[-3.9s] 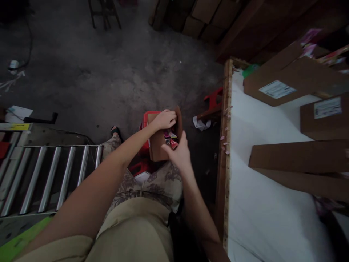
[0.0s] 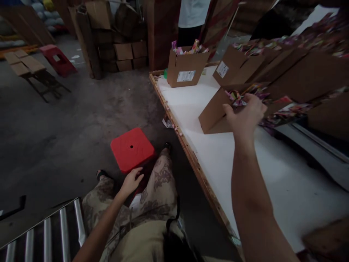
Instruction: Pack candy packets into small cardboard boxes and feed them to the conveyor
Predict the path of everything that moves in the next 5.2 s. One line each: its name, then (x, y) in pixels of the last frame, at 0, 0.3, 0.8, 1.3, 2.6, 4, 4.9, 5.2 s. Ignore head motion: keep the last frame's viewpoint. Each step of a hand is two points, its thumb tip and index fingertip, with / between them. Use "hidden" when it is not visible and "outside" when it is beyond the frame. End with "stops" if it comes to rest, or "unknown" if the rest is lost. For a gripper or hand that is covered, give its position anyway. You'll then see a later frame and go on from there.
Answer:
small cardboard box of candy: (229, 111) (230, 117) (174, 167) (126, 151) (125, 150) (132, 151) outside outside
left hand: (143, 174)/(144, 169) (167, 165)/(169, 171) unknown
right hand: (220, 105)/(238, 101) (221, 115)/(233, 120) (193, 205)/(199, 207) (141, 163)/(139, 159) (128, 152)/(128, 141) (131, 160)/(140, 142) outside outside

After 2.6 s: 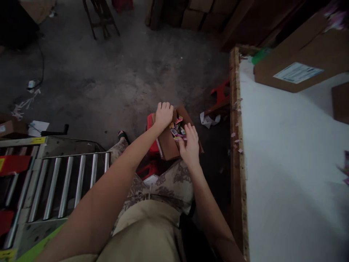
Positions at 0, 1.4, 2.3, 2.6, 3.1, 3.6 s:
small cardboard box of candy: (174, 134) (176, 135) (59, 200) (44, 209) outside hidden
left hand: (172, 110)/(173, 110) (160, 149)/(169, 154) (78, 210)/(89, 206) (95, 212)/(66, 192) (41, 205)/(13, 194) (117, 175)/(104, 161)
right hand: (179, 138)/(182, 126) (173, 145)/(187, 130) (78, 220)/(56, 197) (85, 209)/(73, 187) (146, 174)/(145, 159) (193, 154)/(190, 145)

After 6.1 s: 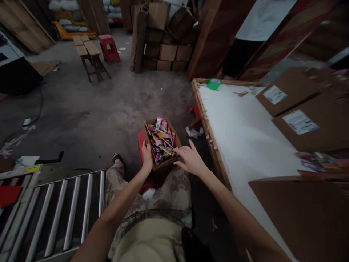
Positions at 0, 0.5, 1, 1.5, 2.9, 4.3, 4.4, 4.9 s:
small cardboard box of candy: (162, 143) (159, 143) (161, 149) (160, 151) (159, 150) (161, 146) (162, 147) (161, 144)
right hand: (172, 163)/(172, 153) (154, 152)/(156, 138) (148, 152)/(149, 141) (154, 141)/(158, 134) (157, 137)/(157, 138) unknown

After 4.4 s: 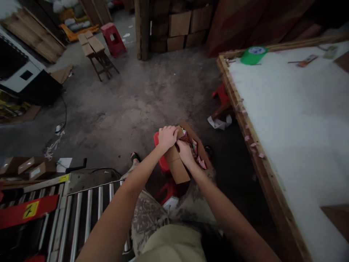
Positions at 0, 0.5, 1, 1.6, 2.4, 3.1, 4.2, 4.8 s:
small cardboard box of candy: (184, 154) (182, 151) (184, 153) (180, 153) (188, 153) (88, 227) outside hidden
left hand: (176, 130)/(174, 133) (177, 130)/(174, 131) (183, 140)/(187, 140) (179, 136)/(183, 134) (173, 167)/(183, 168) (99, 240)/(107, 225) outside/(22, 251) (187, 205)/(187, 192)
right hand: (176, 144)/(172, 145) (187, 159)/(186, 148) (184, 156)/(189, 143) (184, 152)/(185, 143) (192, 155)/(199, 138) outside/(74, 229) (161, 195)/(160, 182) (206, 206)/(196, 193)

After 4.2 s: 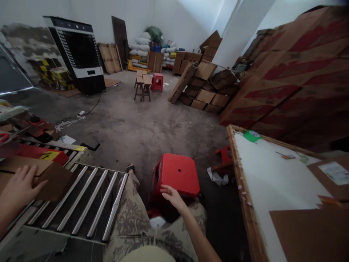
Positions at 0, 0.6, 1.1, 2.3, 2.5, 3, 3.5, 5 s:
small cardboard box of candy: (312, 234) (312, 234) outside outside outside (240, 196) (187, 172) (185, 175)
left hand: (51, 181)/(45, 166) (180, 212)/(183, 204) (194, 221)/(194, 216) (240, 208)/(273, 239) (241, 209)/(283, 243) (185, 174)/(207, 182) unknown
right hand: (162, 193)/(161, 187) (200, 216)/(194, 204) outside outside outside (267, 234)/(276, 250) (193, 185)/(199, 187) (186, 178)/(185, 170)

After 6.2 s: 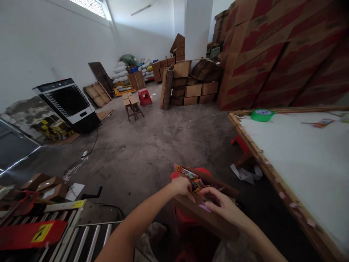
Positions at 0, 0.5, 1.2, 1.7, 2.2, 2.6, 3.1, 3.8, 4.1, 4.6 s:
left hand: (197, 204)/(191, 194) (195, 203)/(189, 193) (206, 206)/(201, 189) (206, 205)/(201, 193) (199, 205)/(197, 189) (200, 205)/(194, 184) (202, 202)/(201, 189) (201, 201)/(200, 191) (202, 203)/(199, 191) (198, 204)/(194, 186)
right hand: (203, 202)/(200, 197) (201, 186)/(201, 187) (202, 188)/(200, 191) (210, 181)/(209, 172) (206, 201)/(204, 188) (206, 192)/(199, 183) (204, 195)/(198, 192) (157, 131)/(158, 113) (195, 183)/(191, 171) (195, 201)/(195, 185)

